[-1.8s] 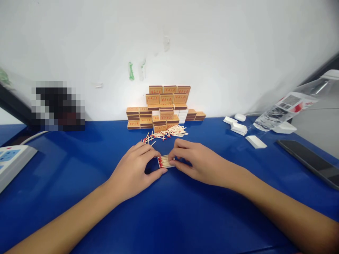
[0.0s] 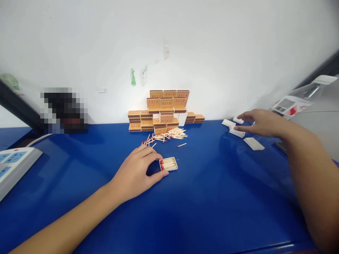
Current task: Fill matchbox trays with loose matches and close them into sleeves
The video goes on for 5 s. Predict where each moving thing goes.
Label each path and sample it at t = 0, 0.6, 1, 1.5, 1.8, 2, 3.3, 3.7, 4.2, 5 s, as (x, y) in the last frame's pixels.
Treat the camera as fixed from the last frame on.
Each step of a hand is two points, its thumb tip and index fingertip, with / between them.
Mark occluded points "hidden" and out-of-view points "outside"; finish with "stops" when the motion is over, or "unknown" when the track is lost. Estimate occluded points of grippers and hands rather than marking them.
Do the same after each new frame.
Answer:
white matchbox tray full of matches: (168, 164) (167, 162) (168, 163) (168, 163) (168, 163) (170, 160) (178, 146) (178, 146) hidden hidden
orange matchbox sleeve: (200, 116) (198, 115) (202, 116) (166, 151) (163, 147) (161, 146) (163, 147) (165, 148) (162, 144) (133, 125)
left hand: (167, 171)/(164, 164) (167, 172)/(163, 160) (168, 171)/(163, 155) (164, 162)/(163, 142) (160, 157)/(156, 142) (159, 155)/(155, 141) (161, 156)/(157, 142) (161, 156)/(158, 143) (159, 151)/(154, 139) (130, 127)/(127, 122)
right hand: (235, 126)/(238, 120) (198, 122)/(201, 117) (202, 118)/(207, 116) (173, 160)/(172, 147) (176, 174)/(172, 155) (179, 165)/(174, 157) (186, 151)/(180, 144) (184, 152)/(179, 144) (171, 169)/(163, 138) (182, 151)/(174, 143)

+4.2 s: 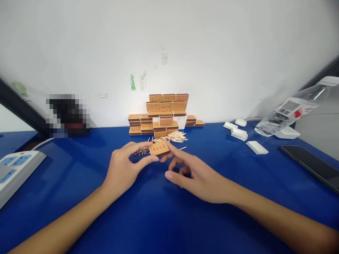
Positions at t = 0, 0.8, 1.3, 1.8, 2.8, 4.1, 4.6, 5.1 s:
orange matchbox sleeve: (159, 149) (133, 129) stops
white matchbox tray: (239, 133) (239, 133) (239, 133) (239, 133) (197, 155) (173, 178) (165, 172) (166, 172)
left hand: (157, 156)/(153, 143) (131, 131)/(128, 126) (134, 129)/(128, 122) (150, 154)/(150, 148) (153, 161)/(154, 156) (171, 190)/(175, 164) (164, 179)/(163, 169) (165, 178)/(164, 169)
right hand: (168, 174)/(161, 142) (181, 156)/(173, 147) (188, 145)/(186, 147) (241, 132)/(247, 128) (196, 161)/(191, 146) (180, 143)/(179, 138) (180, 146)/(182, 145) (187, 148)/(188, 146)

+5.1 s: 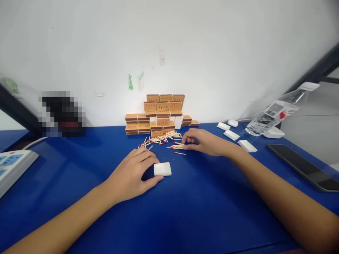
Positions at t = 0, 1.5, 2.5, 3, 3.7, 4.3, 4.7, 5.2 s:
bunch of red-tipped matches: (177, 146) (173, 151) (173, 151) (173, 151) (173, 151) (175, 152) (174, 152) (172, 155)
left hand: (162, 176)/(161, 167) (162, 175)/(159, 166) (163, 178)/(159, 168) (165, 182)/(160, 169) (166, 185)/(162, 169) (165, 184)/(160, 168) (165, 182)/(161, 168) (165, 181)/(160, 167)
right hand: (183, 147)/(184, 145) (175, 172)/(179, 172) (168, 171)/(171, 174) (167, 171)/(168, 175) (169, 172)/(168, 177) (177, 154)/(180, 150) (177, 151)/(181, 156) (178, 154)/(181, 158)

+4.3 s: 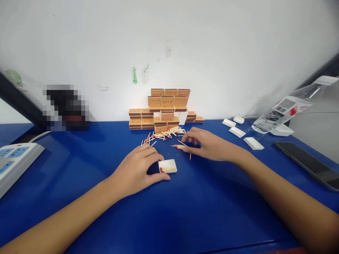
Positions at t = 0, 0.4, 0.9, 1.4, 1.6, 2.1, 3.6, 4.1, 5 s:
bunch of red-tipped matches: (179, 147) (178, 147) (177, 150) (168, 166) (168, 167) (168, 166) (166, 168) (168, 168) hidden
left hand: (170, 179)/(164, 163) (169, 177)/(165, 163) (169, 175)/(164, 162) (170, 176)/(162, 164) (170, 175)/(162, 164) (170, 175)/(161, 164) (168, 176)/(163, 164) (164, 172)/(164, 165) (164, 168)/(162, 162)
right hand: (181, 149)/(184, 145) (182, 146)/(185, 152) (183, 149)/(185, 154) (186, 163)/(179, 168) (176, 163)/(174, 165) (177, 164)/(181, 168) (167, 169)/(173, 171) (179, 156)/(176, 159) (186, 154)/(186, 151)

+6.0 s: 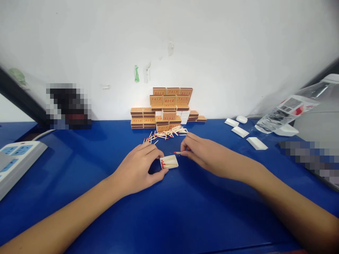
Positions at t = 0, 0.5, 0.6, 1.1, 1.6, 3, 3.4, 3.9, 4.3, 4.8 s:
a few red-tipped matches: (179, 153) (170, 163) (170, 163) hidden hidden hidden hidden hidden hidden hidden
bunch of red-tipped matches: hidden hidden hidden (180, 133) (179, 135) (170, 161) stops
left hand: (165, 168)/(164, 162) (166, 168)/(166, 159) (168, 170)/(169, 154) (167, 170)/(166, 161) stops
right hand: (183, 152)/(185, 157) (175, 162)/(177, 162) (177, 162)/(178, 162) (184, 138)/(184, 135) (182, 136)/(185, 136) (172, 160)/(173, 160) (173, 160)/(175, 161) (173, 161)/(174, 164) (172, 159)/(172, 161) (171, 162)/(172, 164)

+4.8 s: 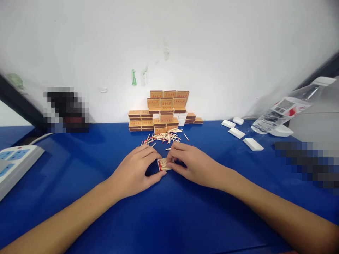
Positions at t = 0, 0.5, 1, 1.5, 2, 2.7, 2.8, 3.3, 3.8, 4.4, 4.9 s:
pair of red-tipped matches: hidden (171, 150) (172, 151) (175, 154) (175, 154) (175, 157) (175, 156) (164, 162) hidden hidden hidden
single red-tipped match: hidden hidden hidden (175, 147) hidden hidden hidden hidden (178, 149) (166, 160) hidden
left hand: (164, 171)/(163, 164) (163, 170)/(162, 161) (163, 170)/(162, 161) (161, 168)/(159, 158) (161, 168)/(159, 159) (161, 168)/(159, 160) (161, 168)/(159, 160) (163, 170)/(161, 161) (163, 167)/(162, 158) (163, 169)/(162, 159) (164, 166)/(163, 156)
right hand: (169, 164)/(169, 167) (187, 142)/(189, 144) (171, 149)/(174, 152) (180, 147)/(178, 149) (177, 145)/(179, 150) (180, 152)/(182, 157) (181, 150)/(182, 156) (174, 152)/(173, 154) (183, 146)/(184, 150) (173, 156)/(173, 159) (192, 138)/(191, 140)

